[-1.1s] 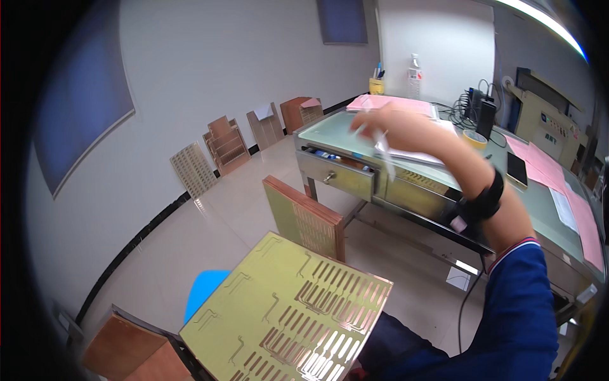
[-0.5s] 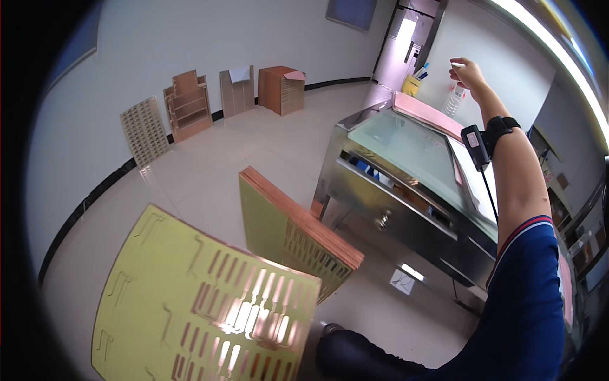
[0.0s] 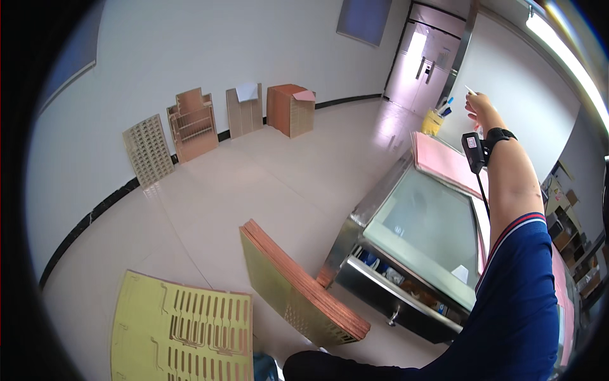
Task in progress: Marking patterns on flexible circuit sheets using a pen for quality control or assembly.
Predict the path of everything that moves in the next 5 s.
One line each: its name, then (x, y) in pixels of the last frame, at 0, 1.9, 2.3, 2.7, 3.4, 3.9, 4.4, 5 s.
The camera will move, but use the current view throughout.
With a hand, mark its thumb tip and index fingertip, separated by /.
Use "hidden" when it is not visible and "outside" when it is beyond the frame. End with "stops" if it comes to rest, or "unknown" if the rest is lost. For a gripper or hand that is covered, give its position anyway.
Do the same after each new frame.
green circuit sheet with copper traces: (179, 338) (195, 380) (197, 374) outside stops
white craft knife: (471, 91) hidden (313, 380) outside outside outside outside outside
white marker pen with blue end: (443, 107) (208, 358) outside outside outside outside outside outside
blue pen cap: hidden (162, 287) (287, 377) outside outside outside outside outside
right hand: (464, 95)/(464, 94) (189, 318)/(184, 294) (283, 378)/(276, 365) outside outside outside outside outside

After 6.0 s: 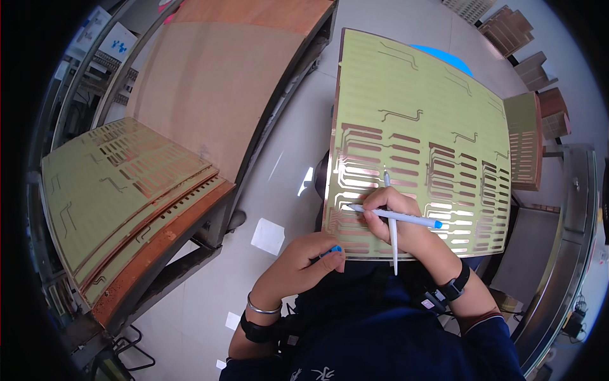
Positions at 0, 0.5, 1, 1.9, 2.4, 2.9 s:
white craft knife: (392, 224) (387, 226) (461, 283) (471, 299) hidden hidden
white marker pen with blue end: (396, 216) (391, 218) (463, 283) (471, 297) hidden hidden
blue pen cap: (335, 250) (334, 251) (374, 283) (435, 292) hidden hidden
left hand: (342, 256)/(336, 264) (343, 259)/(335, 266) (382, 293)/(392, 290) (432, 299)/(426, 301) (284, 176)/(296, 174) (304, 182)/(318, 185)
right hand: (363, 214)/(372, 207) (361, 216)/(367, 210) (441, 290)/(434, 282) (455, 305)/(451, 294) unknown

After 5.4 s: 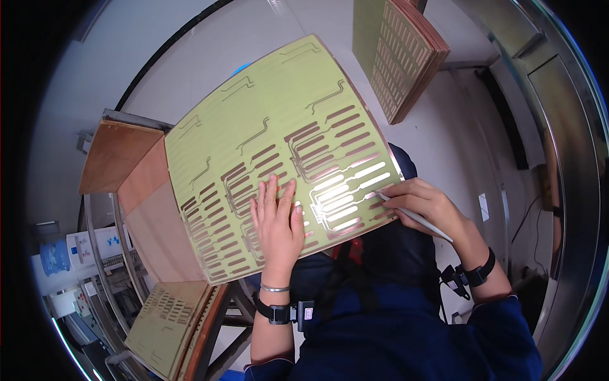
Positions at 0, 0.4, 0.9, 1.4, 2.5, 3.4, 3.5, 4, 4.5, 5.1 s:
green circuit sheet with copper traces: (274, 160) (274, 161) (275, 161) (271, 164) (248, 157) (279, 164) (281, 168) (256, 159) (259, 163) (263, 153)
white craft knife: (417, 217) (415, 212) (414, 211) (417, 206) (434, 172) (450, 163) (444, 162) (399, 197) (381, 208) (356, 176)
right hand: (400, 211)/(392, 204) (399, 211)/(391, 202) (398, 209)/(390, 200) (402, 204)/(393, 198) (417, 157)/(415, 140) (424, 135)/(414, 133) (421, 137)/(415, 132) (380, 190)/(357, 200) (342, 222)/(339, 218) (341, 171)/(330, 155)

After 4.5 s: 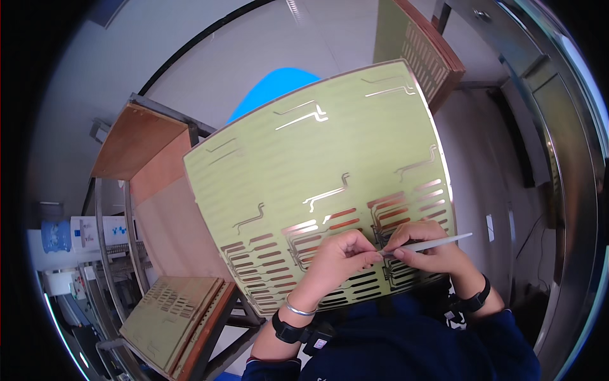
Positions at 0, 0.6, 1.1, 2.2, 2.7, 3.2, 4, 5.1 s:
green circuit sheet with copper traces: (325, 193) (329, 185) (329, 183) (339, 181) (340, 180) (340, 180) (333, 179) hidden
white craft knife: (426, 244) (407, 216) (410, 214) hidden (433, 201) (427, 195) (423, 197) hidden
left hand: (377, 256)/(373, 254) (375, 227)/(363, 226) (374, 224)/(365, 224) stops
right hand: (396, 252)/(393, 249) (394, 209)/(390, 197) (397, 207)/(393, 195) unknown

